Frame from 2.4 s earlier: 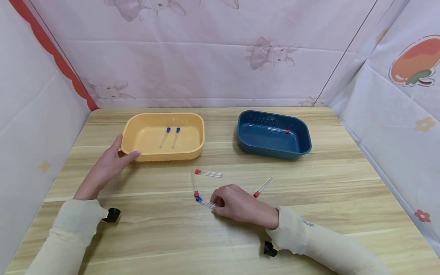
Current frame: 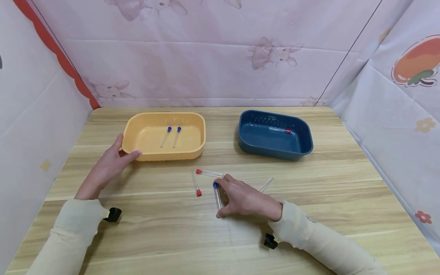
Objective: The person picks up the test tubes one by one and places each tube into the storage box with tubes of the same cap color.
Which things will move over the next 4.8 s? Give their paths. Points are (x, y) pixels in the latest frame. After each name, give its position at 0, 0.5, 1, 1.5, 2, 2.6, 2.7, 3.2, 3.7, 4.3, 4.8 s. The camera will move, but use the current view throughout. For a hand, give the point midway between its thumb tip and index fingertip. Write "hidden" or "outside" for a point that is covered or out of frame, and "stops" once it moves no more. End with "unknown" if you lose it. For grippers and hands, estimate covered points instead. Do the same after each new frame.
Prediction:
clear test tube with blue cap: (218, 196) (217, 198) (216, 200) (215, 201) (207, 171) (181, 133) (178, 130) (167, 126) (160, 128) (156, 130) (156, 138)
right hand: (212, 198) (211, 201) (211, 203) (210, 203) (203, 174) (176, 137) (173, 134) (163, 130) (155, 133) (151, 133) (152, 136)

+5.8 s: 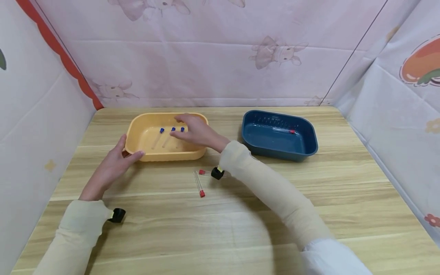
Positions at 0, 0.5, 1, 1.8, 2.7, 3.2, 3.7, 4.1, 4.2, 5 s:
right hand: (170, 125) (186, 127) (210, 128) (243, 137) (280, 135) (304, 134) (308, 138) (309, 141) stops

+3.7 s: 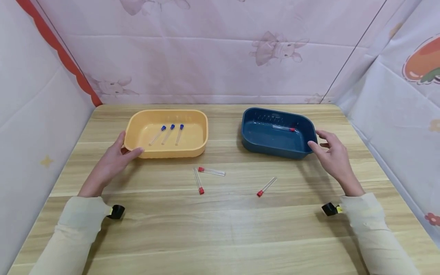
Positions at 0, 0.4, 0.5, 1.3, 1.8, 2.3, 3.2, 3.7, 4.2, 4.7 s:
dark blue storage box: (279, 133) (279, 133) (279, 133) (278, 133) (271, 133) (266, 135) stops
right hand: (308, 136) (309, 139) (309, 140) (307, 141) (301, 140) (296, 139) stops

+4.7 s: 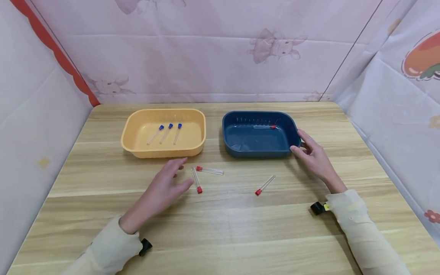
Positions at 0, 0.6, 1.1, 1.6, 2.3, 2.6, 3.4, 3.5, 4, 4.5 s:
clear test tube with red cap: (197, 180) (197, 180) (197, 180) (197, 180) (196, 180) (196, 180) (201, 179) (204, 177) (223, 158) (239, 138)
left hand: (187, 170) (192, 174) (193, 176) (194, 177) (195, 178) (195, 179) (202, 178) (205, 175) (223, 156) (239, 138)

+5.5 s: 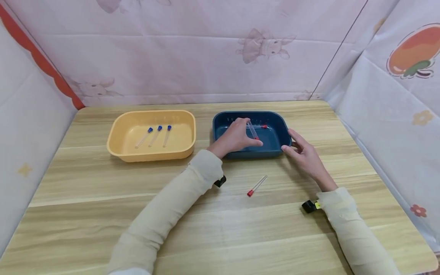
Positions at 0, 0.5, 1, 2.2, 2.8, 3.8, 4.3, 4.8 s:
clear test tube with red cap: (253, 131) (260, 135) (261, 136) (259, 140) stops
left hand: (252, 131) (259, 134) (260, 136) (246, 121) (223, 133) (203, 164) (198, 167) (195, 169)

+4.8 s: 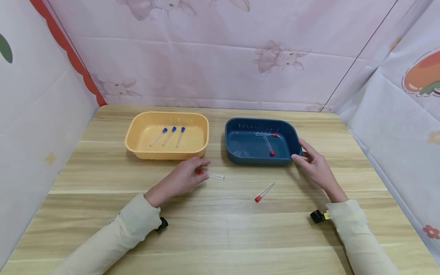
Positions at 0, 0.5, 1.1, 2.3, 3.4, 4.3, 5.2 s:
clear test tube with red cap: (212, 176) (211, 175) (212, 174) (214, 172) (213, 174) (211, 175) (231, 171)
left hand: (207, 169) (206, 171) (206, 176) (214, 171) (214, 175) (214, 175) (232, 174)

